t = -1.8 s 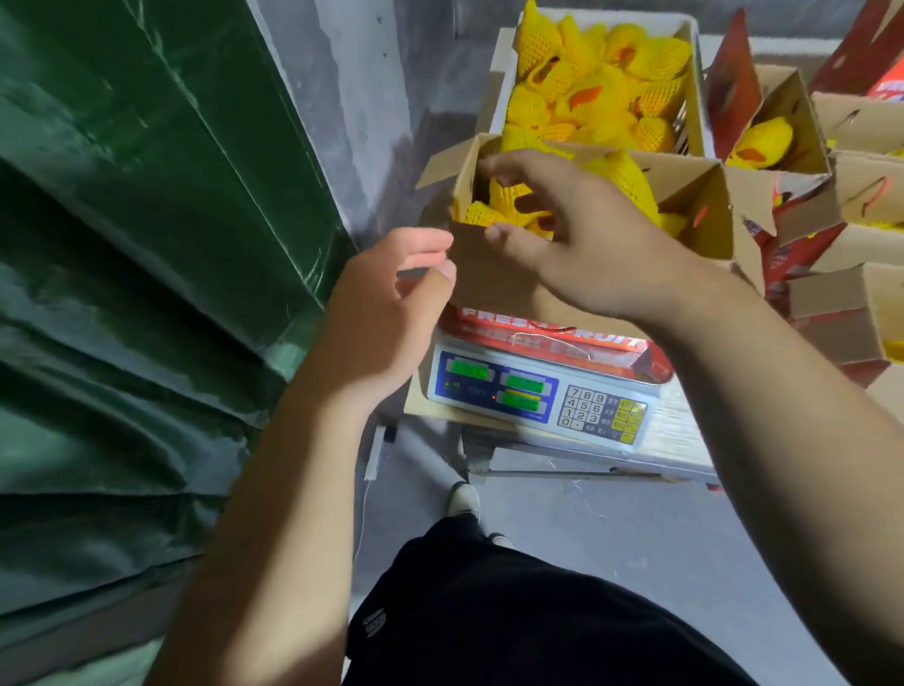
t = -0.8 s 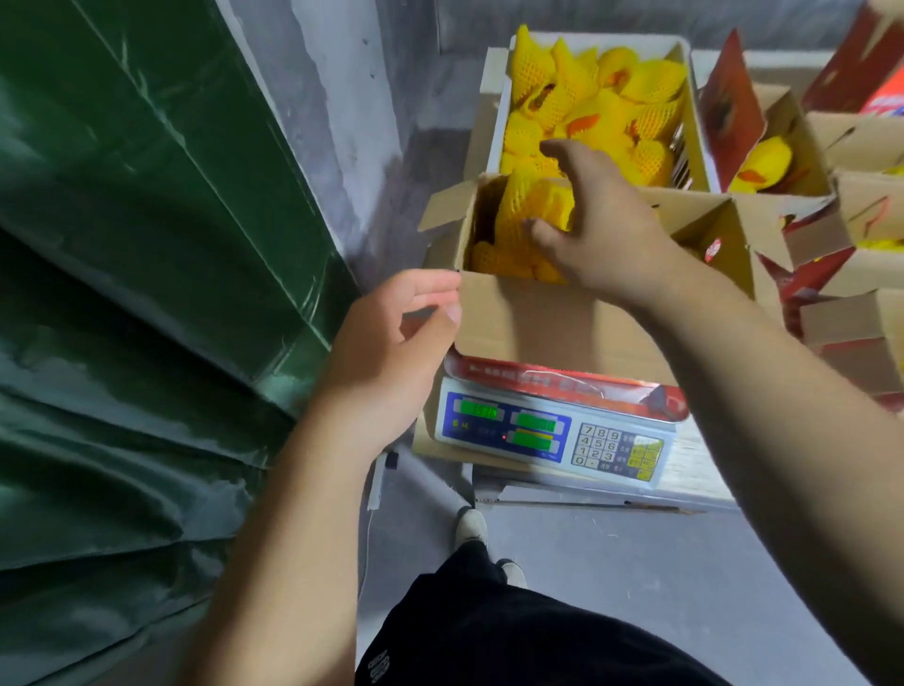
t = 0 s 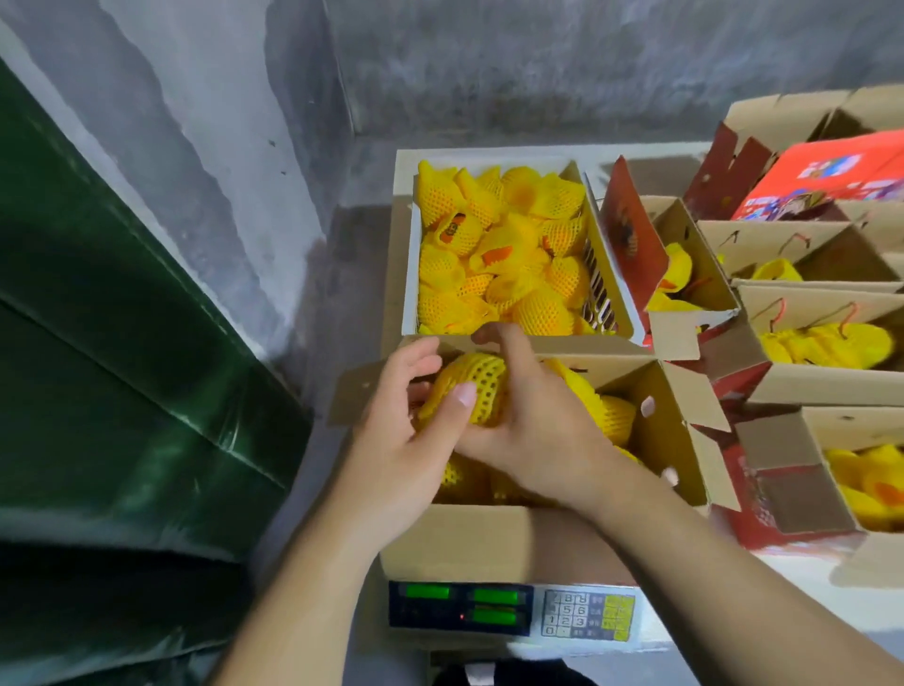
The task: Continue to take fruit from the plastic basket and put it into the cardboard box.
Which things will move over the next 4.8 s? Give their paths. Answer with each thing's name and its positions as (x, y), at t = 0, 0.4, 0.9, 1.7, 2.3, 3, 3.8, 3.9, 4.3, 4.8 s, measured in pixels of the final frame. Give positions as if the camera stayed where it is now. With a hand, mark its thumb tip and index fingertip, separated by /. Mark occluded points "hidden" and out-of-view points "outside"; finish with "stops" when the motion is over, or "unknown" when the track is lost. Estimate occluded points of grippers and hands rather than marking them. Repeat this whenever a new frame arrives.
fruit in yellow foam net: (469, 392) (476, 372) (465, 375) (500, 429) hidden hidden hidden hidden hidden hidden
fruit in yellow foam net: hidden (617, 434) (609, 436) (604, 462) (578, 344) (515, 240) hidden hidden hidden hidden
left hand: (468, 387)/(447, 338) (455, 334)/(428, 335) (480, 356)/(460, 340) (559, 474)/(515, 418) (595, 404)/(553, 298) (549, 375)/(540, 332) (546, 380)/(530, 325) stops
right hand: (437, 421)/(471, 346) (504, 277)/(496, 279) (581, 468)/(536, 415) (572, 483)/(568, 379) (563, 334)/(550, 317) (503, 288)/(491, 233) (443, 250)/(470, 206) (452, 242)/(469, 205) (435, 277)/(436, 234) (423, 277)/(438, 240)

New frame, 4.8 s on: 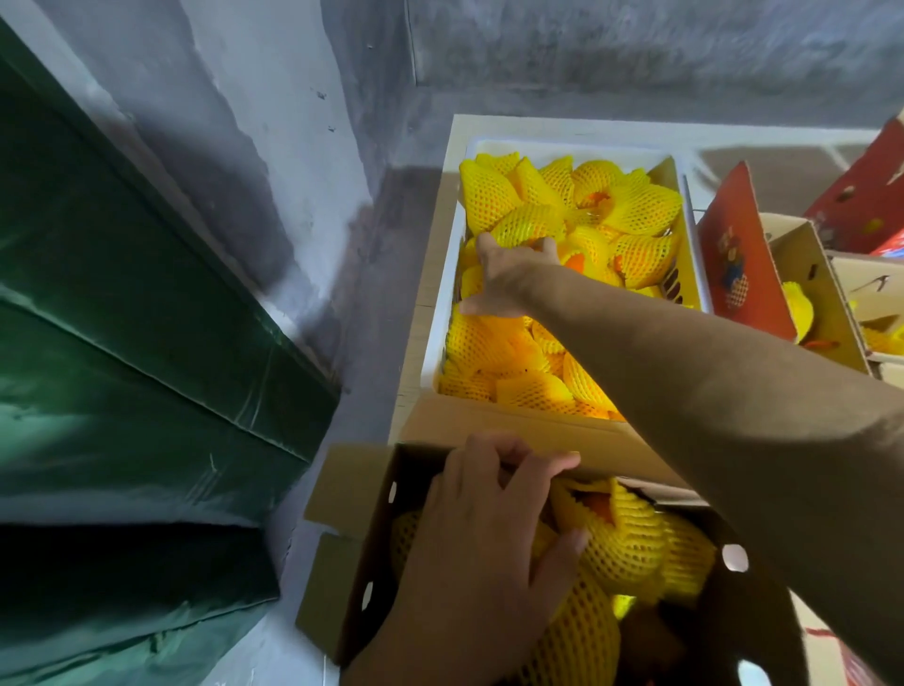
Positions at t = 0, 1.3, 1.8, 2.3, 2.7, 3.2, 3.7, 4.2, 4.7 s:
fruit in yellow foam net: hidden (576, 375) (595, 361) (616, 399) (709, 486) (696, 666) stops
left hand: (594, 546)/(583, 452) (591, 534)/(582, 454) (589, 527)/(578, 453) (648, 554)/(563, 378) (636, 638)/(617, 514) outside outside outside outside
right hand: (457, 302)/(482, 253) (573, 396)/(541, 359) (581, 409)/(545, 331) (643, 448)/(591, 404) (719, 670)/(784, 499) outside outside outside outside/(648, 640)

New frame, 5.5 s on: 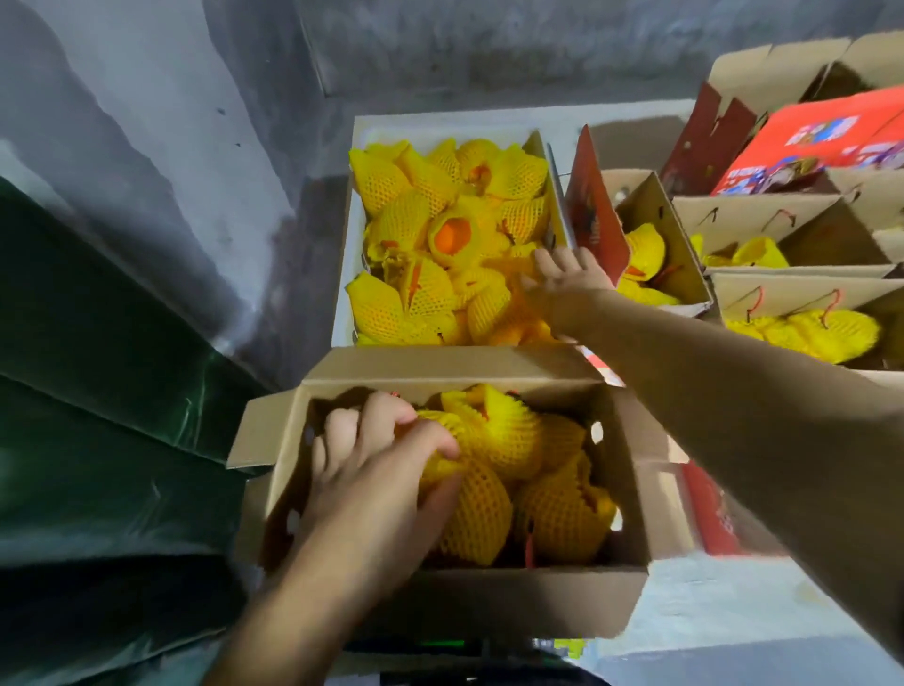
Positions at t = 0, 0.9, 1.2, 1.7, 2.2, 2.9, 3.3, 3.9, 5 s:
fruit in yellow foam net: (428, 446) (426, 441) (426, 439) (394, 437) (477, 422) (408, 469) stops
fruit in yellow foam net: hidden (494, 278) (487, 275) (508, 245) (551, 294) (565, 305) (495, 359) (527, 404) (551, 512)
left hand: (463, 480)/(457, 450) (462, 468)/(452, 449) (461, 467)/(453, 449) (429, 484)/(364, 371) (548, 434)/(465, 388) (554, 422)/(482, 314) (486, 331)/(467, 296) (462, 379)/(473, 317) outside
right hand: (546, 308)/(518, 273) (472, 302)/(476, 262) (448, 293)/(473, 257) (469, 261)/(484, 216) (500, 297)/(514, 266) (623, 248)/(534, 261) (500, 317)/(501, 320) (544, 324)/(521, 342) outside

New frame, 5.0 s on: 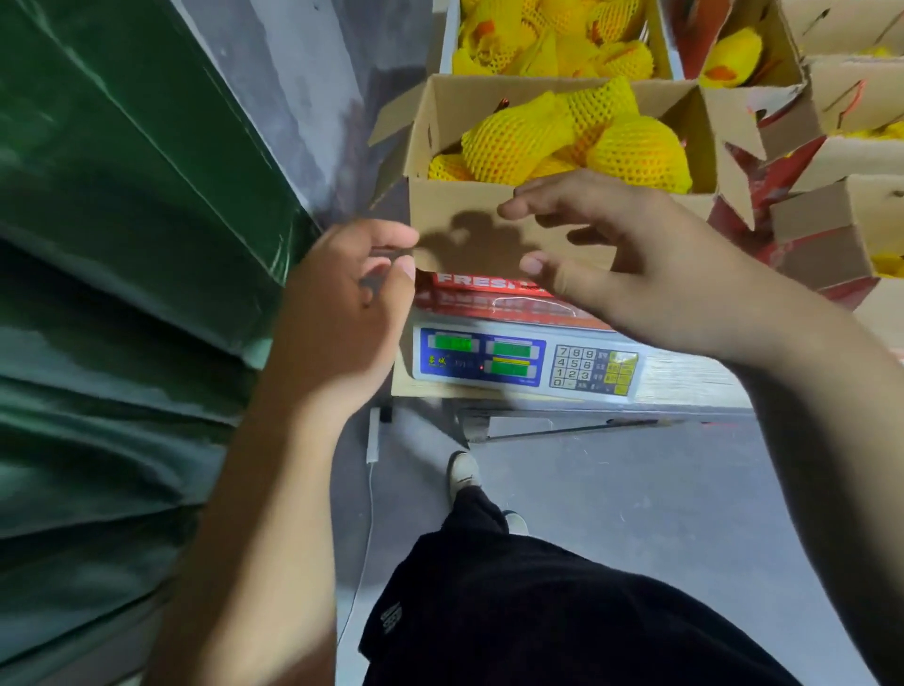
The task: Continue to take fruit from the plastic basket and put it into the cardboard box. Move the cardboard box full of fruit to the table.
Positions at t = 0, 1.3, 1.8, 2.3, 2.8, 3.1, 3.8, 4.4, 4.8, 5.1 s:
open cardboard fruit box: (558, 177) (548, 184) (770, 194) outside outside outside outside outside outside outside
left hand: (399, 259)/(415, 236) (435, 152)/(468, 131) (624, 73)/(654, 42) outside outside outside outside outside outside outside
right hand: (532, 261)/(510, 218) (682, 195)/(664, 188) outside outside unknown

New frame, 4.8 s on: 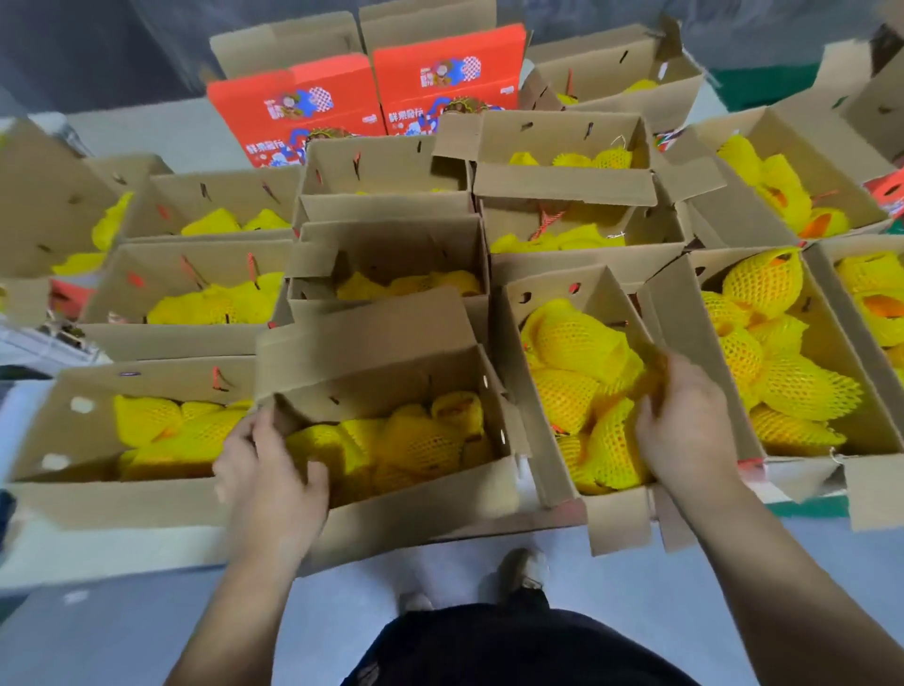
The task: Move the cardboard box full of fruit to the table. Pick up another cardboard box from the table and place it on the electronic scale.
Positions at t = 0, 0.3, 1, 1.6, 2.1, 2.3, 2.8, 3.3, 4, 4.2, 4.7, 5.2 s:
open cardboard fruit box: (590, 396) (572, 407) (572, 407) (572, 407) hidden hidden hidden hidden hidden hidden hidden hidden
open cardboard fruit box with red cord handles: (388, 438) (370, 445) (409, 550) outside outside outside outside outside outside outside outside outside
left hand: (311, 469)/(266, 414) (269, 466)/(230, 401) (243, 573)/(253, 525) outside outside outside outside outside outside outside outside outside
right hand: (649, 399)/(654, 362) (452, 419)/(462, 351) (561, 551)/(521, 507) outside outside outside outside outside outside outside outside outside

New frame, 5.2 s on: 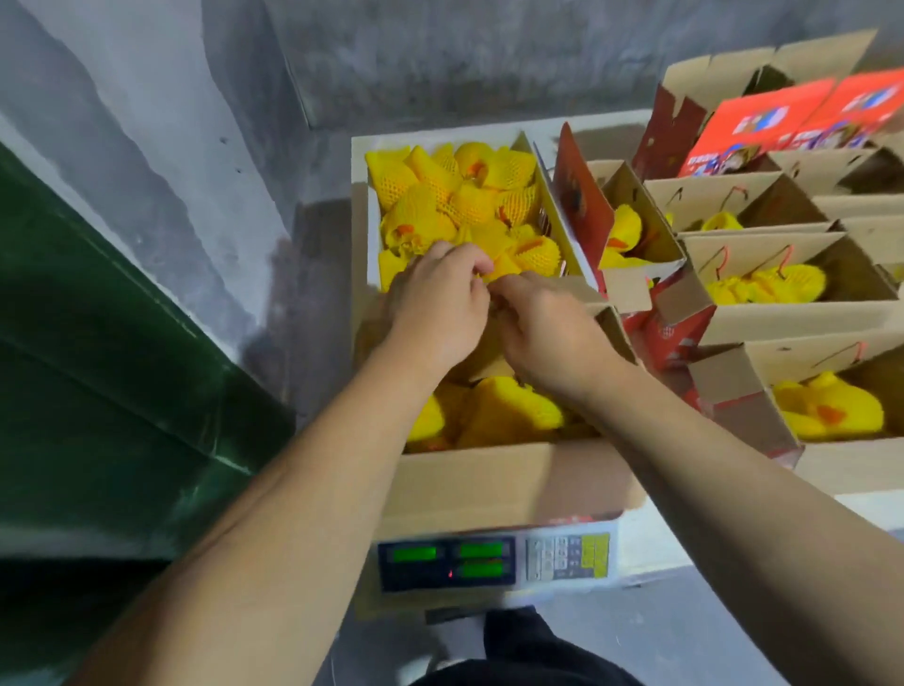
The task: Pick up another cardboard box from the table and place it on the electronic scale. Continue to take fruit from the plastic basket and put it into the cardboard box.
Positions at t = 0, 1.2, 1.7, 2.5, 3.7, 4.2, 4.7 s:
fruit in yellow foam net: (417, 229) (423, 213) (430, 304) (351, 460) hidden hidden hidden
fruit in yellow foam net: hidden (482, 248) (496, 172) (515, 550) (492, 527) (560, 414) (525, 484)
left hand: (471, 278)/(490, 268) (442, 235)/(402, 187) (474, 339)/(394, 253) (274, 445)/(349, 441) (454, 576)/(429, 445) (385, 505)/(388, 439) (401, 491)/(409, 439)
right hand: (504, 314)/(493, 305) (472, 283)/(474, 270) (482, 216)/(509, 166) (492, 422)/(431, 477) (498, 494)/(457, 443) (538, 429)/(577, 354) (465, 494)/(456, 425)

